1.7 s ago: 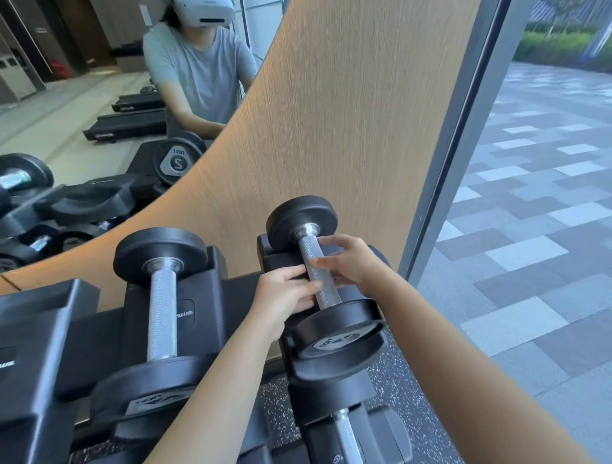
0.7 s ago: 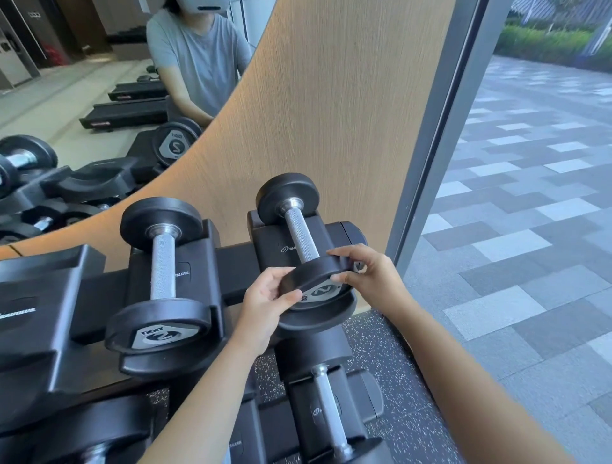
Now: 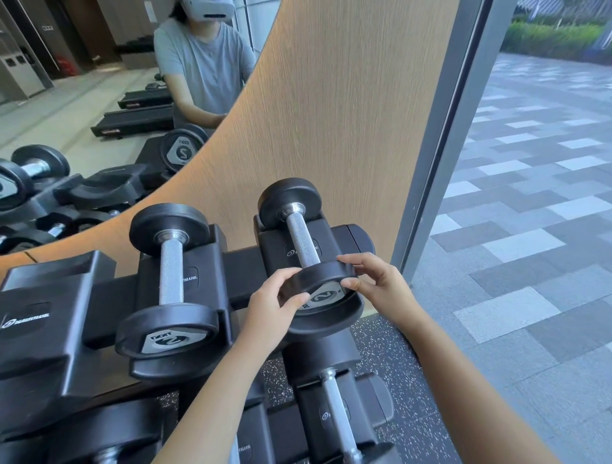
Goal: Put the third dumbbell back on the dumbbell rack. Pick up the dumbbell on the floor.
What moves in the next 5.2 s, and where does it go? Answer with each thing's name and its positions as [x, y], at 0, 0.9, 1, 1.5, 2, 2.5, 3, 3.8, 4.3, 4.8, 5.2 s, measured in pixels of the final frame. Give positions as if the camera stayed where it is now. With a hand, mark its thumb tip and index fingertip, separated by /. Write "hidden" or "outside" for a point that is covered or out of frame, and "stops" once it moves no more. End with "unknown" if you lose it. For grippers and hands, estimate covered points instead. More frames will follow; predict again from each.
small black dumbbell marked 2: [303, 242] [297, 244] [297, 245] [296, 246] [298, 248] [291, 249] [284, 260] outside hidden hidden hidden
left hand: [306, 295]/[308, 271] [306, 291]/[309, 264] [297, 297]/[297, 270] [299, 287]/[299, 266] [310, 285]/[311, 264] [307, 286]/[303, 266] [292, 318]/[284, 288] outside unknown
right hand: [340, 282]/[337, 258] [344, 286]/[343, 264] [328, 285]/[325, 262] [335, 286]/[333, 264] [347, 287]/[343, 267] [346, 286]/[341, 267] [346, 300]/[347, 272] outside unknown

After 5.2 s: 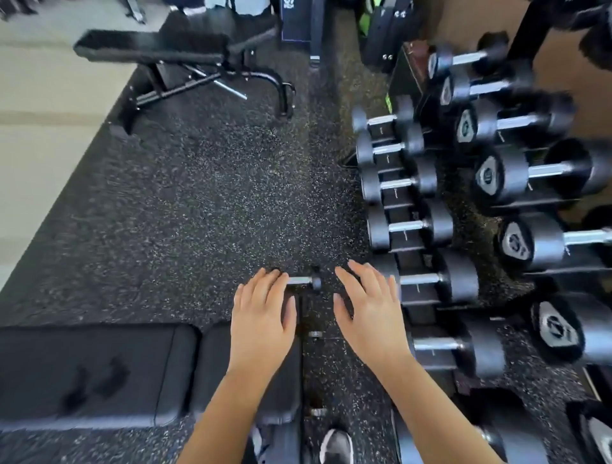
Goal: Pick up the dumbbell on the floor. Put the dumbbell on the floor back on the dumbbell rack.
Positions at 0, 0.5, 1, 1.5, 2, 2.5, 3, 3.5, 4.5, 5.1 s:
black dumbbell marked 4: [296, 280] [296, 280] [296, 280] [296, 280] [296, 281] [296, 278] [289, 240] [294, 224] [324, 296] outside
left hand: [288, 302]/[283, 282] [262, 243]/[260, 231] [284, 264]/[284, 261] [289, 277]/[289, 279] [290, 281]/[289, 281] [289, 274]/[288, 273] [283, 227]/[284, 227] [291, 211]/[293, 210] [339, 258]/[342, 250] outside
right hand: [339, 300]/[342, 273] [283, 240]/[286, 226] [294, 266]/[295, 258] [297, 276]/[295, 268] [294, 282]/[292, 278] [292, 277]/[294, 275] [283, 239]/[286, 237] [286, 226]/[291, 217] [308, 286]/[327, 281] outside

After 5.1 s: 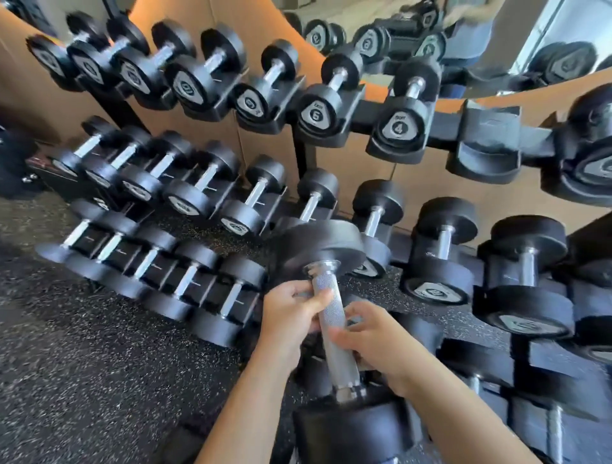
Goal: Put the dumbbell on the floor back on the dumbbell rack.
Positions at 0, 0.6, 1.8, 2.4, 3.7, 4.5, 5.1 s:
black dumbbell marked 4: [335, 327] [493, 241] [511, 131] [495, 120] [509, 99] stops
left hand: [332, 292]/[333, 290] [487, 217]/[501, 214] [513, 117]/[522, 107] [500, 106]/[506, 96] [488, 136]/[487, 115] [485, 134]/[491, 115] [485, 136]/[495, 117]
right hand: [326, 327]/[332, 323] [483, 240]/[482, 241] [502, 133]/[506, 132] [490, 115]/[491, 118] [514, 132]/[522, 116] [521, 133]/[524, 121] [514, 131]/[521, 114]

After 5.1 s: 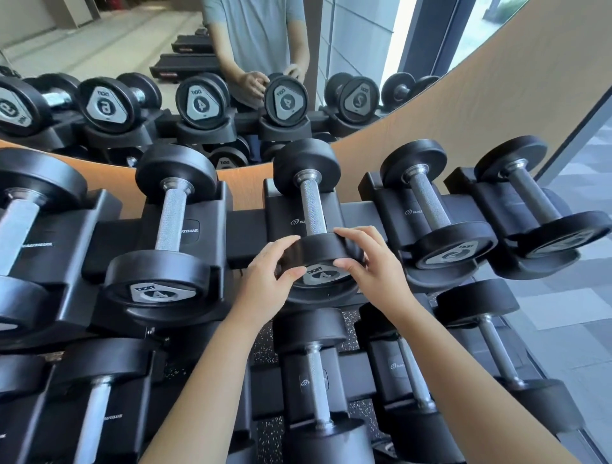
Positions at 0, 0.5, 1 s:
left hand: [300, 268]/[302, 236] [310, 260]/[307, 228] [292, 280]/[287, 241]

